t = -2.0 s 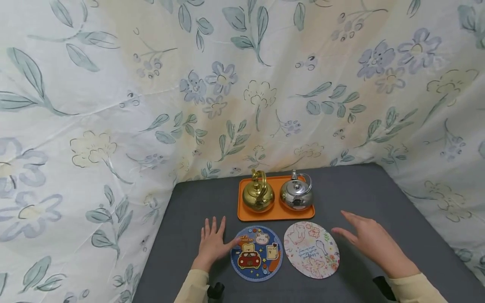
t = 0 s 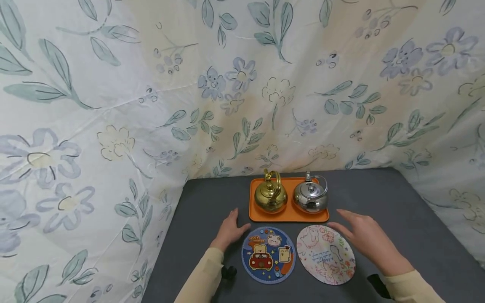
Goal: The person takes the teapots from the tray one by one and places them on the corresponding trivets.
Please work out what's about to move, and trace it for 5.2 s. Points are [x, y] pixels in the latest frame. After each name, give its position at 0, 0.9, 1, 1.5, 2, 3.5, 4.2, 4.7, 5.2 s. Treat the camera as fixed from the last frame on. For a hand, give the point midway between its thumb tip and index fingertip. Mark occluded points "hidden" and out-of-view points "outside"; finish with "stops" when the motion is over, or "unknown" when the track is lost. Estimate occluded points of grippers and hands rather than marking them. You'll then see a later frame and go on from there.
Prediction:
left hand: [244, 218] [254, 214] [255, 213] [254, 214] [254, 214] [255, 214] [250, 219] [249, 216] [251, 214]
right hand: [335, 219] [327, 213] [326, 212] [315, 212] [307, 206] [297, 195] [283, 196] [281, 188] [278, 184]

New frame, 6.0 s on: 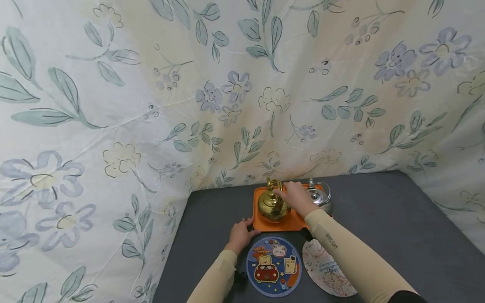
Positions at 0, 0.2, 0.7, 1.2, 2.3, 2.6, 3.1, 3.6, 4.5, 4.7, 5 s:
gold teapot: [274, 205] [274, 205] [274, 204] [274, 204] [275, 205] [274, 203] [272, 203] [274, 205] [276, 214] [275, 216] [277, 221]
right hand: [279, 192] [278, 193] [276, 184] [279, 190] [284, 188] [284, 185] [280, 184] [277, 178] [281, 188] [282, 187] [284, 191]

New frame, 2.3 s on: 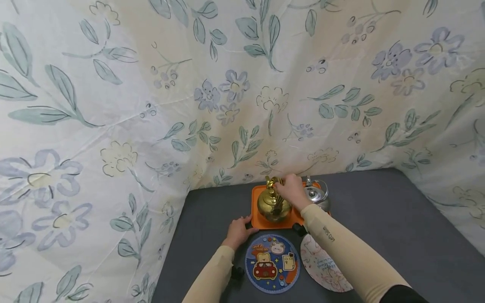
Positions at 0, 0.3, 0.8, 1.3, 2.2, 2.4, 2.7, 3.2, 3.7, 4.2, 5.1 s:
gold teapot: [274, 204] [273, 202] [271, 202] [272, 204] [274, 212] [274, 214] [275, 219] [272, 227] [272, 231] [273, 239] [275, 245]
right hand: [282, 187] [282, 184] [279, 183] [276, 176] [280, 186] [281, 185] [283, 189] [279, 197] [279, 201] [280, 213] [284, 221]

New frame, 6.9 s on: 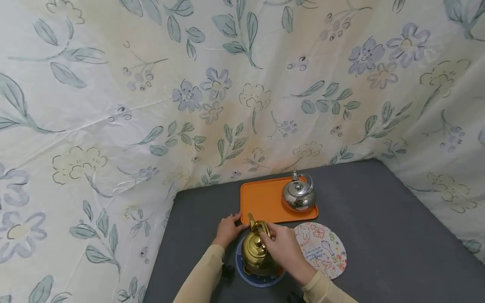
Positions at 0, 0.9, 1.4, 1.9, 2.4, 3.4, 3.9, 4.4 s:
right hand: [264, 229] [270, 220] [283, 206] [293, 192] [298, 187] [308, 180] [311, 185] [313, 182]

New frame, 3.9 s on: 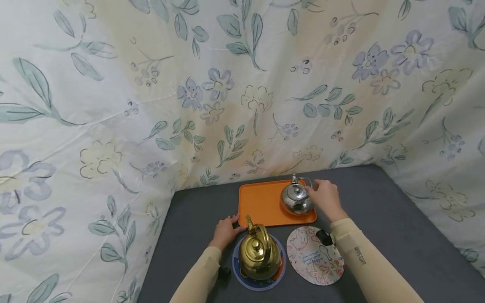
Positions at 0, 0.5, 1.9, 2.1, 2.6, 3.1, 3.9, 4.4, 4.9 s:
right hand: [311, 190] [313, 187] [311, 186] [312, 186] [313, 185] [314, 182] [319, 183] [321, 187] [320, 193]

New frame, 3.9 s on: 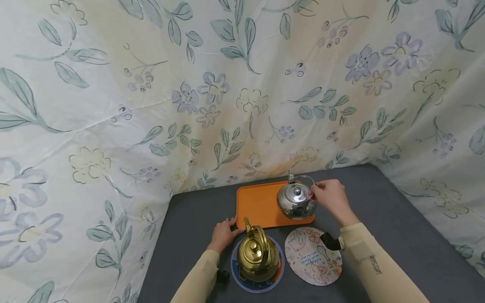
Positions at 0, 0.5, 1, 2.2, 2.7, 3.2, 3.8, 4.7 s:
silver teapot: [296, 200] [297, 205] [296, 210] [304, 222] [308, 231] [310, 236] [312, 243] [312, 248]
right hand: [315, 187] [317, 191] [316, 196] [323, 207] [328, 216] [331, 222] [334, 230] [333, 235]

